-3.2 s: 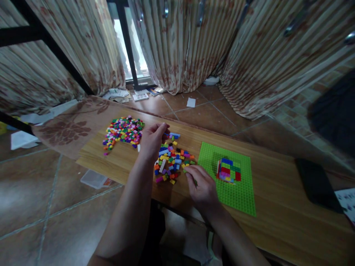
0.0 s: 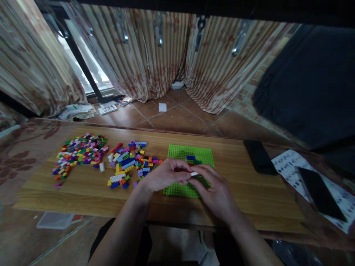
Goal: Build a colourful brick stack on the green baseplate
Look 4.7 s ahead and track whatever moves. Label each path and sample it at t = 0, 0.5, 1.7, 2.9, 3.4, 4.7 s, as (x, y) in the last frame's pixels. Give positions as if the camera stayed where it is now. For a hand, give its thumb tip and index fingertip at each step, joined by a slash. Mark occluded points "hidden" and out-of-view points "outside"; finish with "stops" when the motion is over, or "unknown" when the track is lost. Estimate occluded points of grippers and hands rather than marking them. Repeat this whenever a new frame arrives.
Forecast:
left hand: (195, 177)/(196, 177) (182, 163)/(180, 169) (190, 173)/(186, 175) (189, 171)/(186, 175) (193, 171)/(186, 176) (190, 175)/(193, 150)
right hand: (191, 179)/(188, 170) (200, 176)/(197, 175) (201, 174)/(200, 172) (201, 172)/(202, 174) (200, 172)/(201, 173) (197, 176)/(198, 151)

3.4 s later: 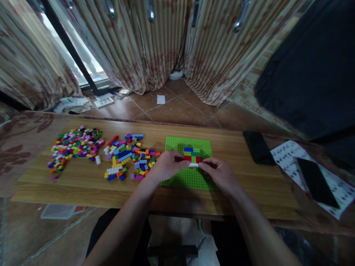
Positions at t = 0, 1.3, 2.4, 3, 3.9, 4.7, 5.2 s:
left hand: (191, 162)/(183, 168) (187, 167)/(190, 142) (162, 155)/(166, 144) (129, 134)/(129, 131) (123, 134)/(124, 131) (79, 159)/(86, 152) (85, 161)/(92, 156)
right hand: (198, 163)/(199, 165) (194, 167)/(196, 142) (199, 168)/(199, 145) (153, 180)/(149, 179) (152, 179)/(146, 179) stops

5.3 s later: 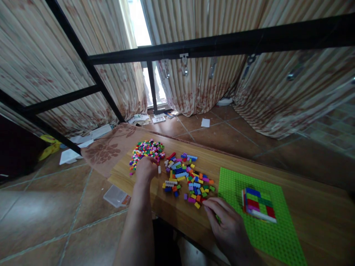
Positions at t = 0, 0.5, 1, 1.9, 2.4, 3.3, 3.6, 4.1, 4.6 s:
left hand: (154, 166)/(157, 163) (156, 166)/(159, 163) (163, 157)/(163, 156) (149, 162)/(153, 156) (152, 162)/(155, 157) (162, 154)/(163, 153) (164, 155)/(163, 155) (164, 152)/(161, 153) (254, 203)/(247, 198)
right hand: (208, 208)/(201, 204) (207, 207)/(201, 205) (208, 206)/(201, 205) (208, 209)/(200, 207) (206, 210)/(199, 209) (207, 210)/(199, 209) (209, 208)/(202, 209) (213, 207)/(206, 208) (275, 205)/(268, 199)

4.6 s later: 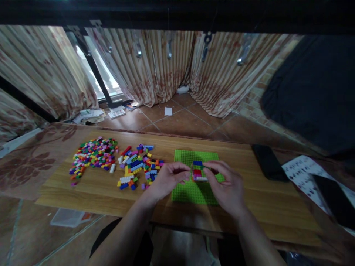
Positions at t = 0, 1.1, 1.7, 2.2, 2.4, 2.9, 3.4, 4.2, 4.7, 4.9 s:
left hand: (192, 174)/(190, 172) (197, 179)/(192, 181) (200, 178)/(194, 184) (199, 178)/(194, 183) (198, 178)/(195, 182) (194, 171)/(190, 177) (199, 172)/(193, 180) (195, 166)/(190, 176) (158, 141)/(159, 148) (149, 139)/(151, 146)
right hand: (205, 170)/(201, 168) (198, 180)/(194, 177) (203, 177)/(200, 172) (205, 180)/(204, 165) (205, 180)/(204, 165) (216, 169)/(214, 163) (209, 173)/(209, 169) (219, 164)/(217, 163) (195, 176)/(191, 172) (175, 188)/(169, 185)

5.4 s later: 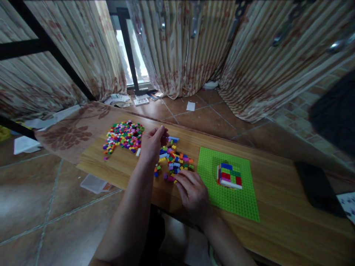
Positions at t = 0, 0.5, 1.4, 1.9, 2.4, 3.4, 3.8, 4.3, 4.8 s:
long light blue brick: (162, 155) (162, 155) (181, 152) (193, 149) (229, 161) (229, 162) stops
left hand: (167, 125)/(167, 133) (167, 130)/(166, 136) (158, 160)/(161, 159) (190, 153)/(190, 155) (225, 162)/(229, 163) (222, 159)/(229, 161) (224, 160)/(230, 163) stops
right hand: (179, 182)/(172, 176) (180, 180)/(172, 176) (182, 181)/(175, 177) (210, 172)/(206, 165) (239, 166)/(234, 163) (239, 165)/(234, 164) stops

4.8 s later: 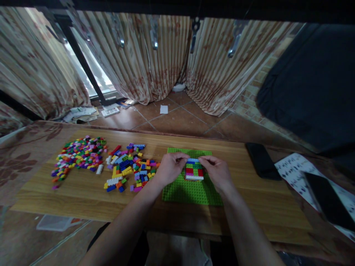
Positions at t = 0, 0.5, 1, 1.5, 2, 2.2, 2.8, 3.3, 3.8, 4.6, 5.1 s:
long white brick: (113, 181) (113, 181) (113, 181) (113, 181) (113, 181) (113, 181) (113, 181) (114, 184) (116, 182) (181, 163) (191, 162)
left hand: (186, 160)/(192, 160) (186, 160)/(190, 153) (184, 158)/(189, 155) (187, 160)/(191, 162) (148, 144)/(151, 144) (117, 150)/(120, 150) (112, 178)/(109, 178) (112, 188)/(111, 185) (114, 180)/(114, 182) (174, 166)/(178, 168) (184, 164)/(188, 164)
right hand: (198, 158)/(197, 159) (201, 156)/(199, 158) (201, 155)/(199, 157) (196, 159)/(196, 159) (209, 153)/(207, 154) (208, 154)/(207, 155) (204, 155)/(205, 157) (203, 156)/(203, 157) (202, 156)/(202, 157) (205, 153)/(203, 154) (195, 164)/(191, 163)

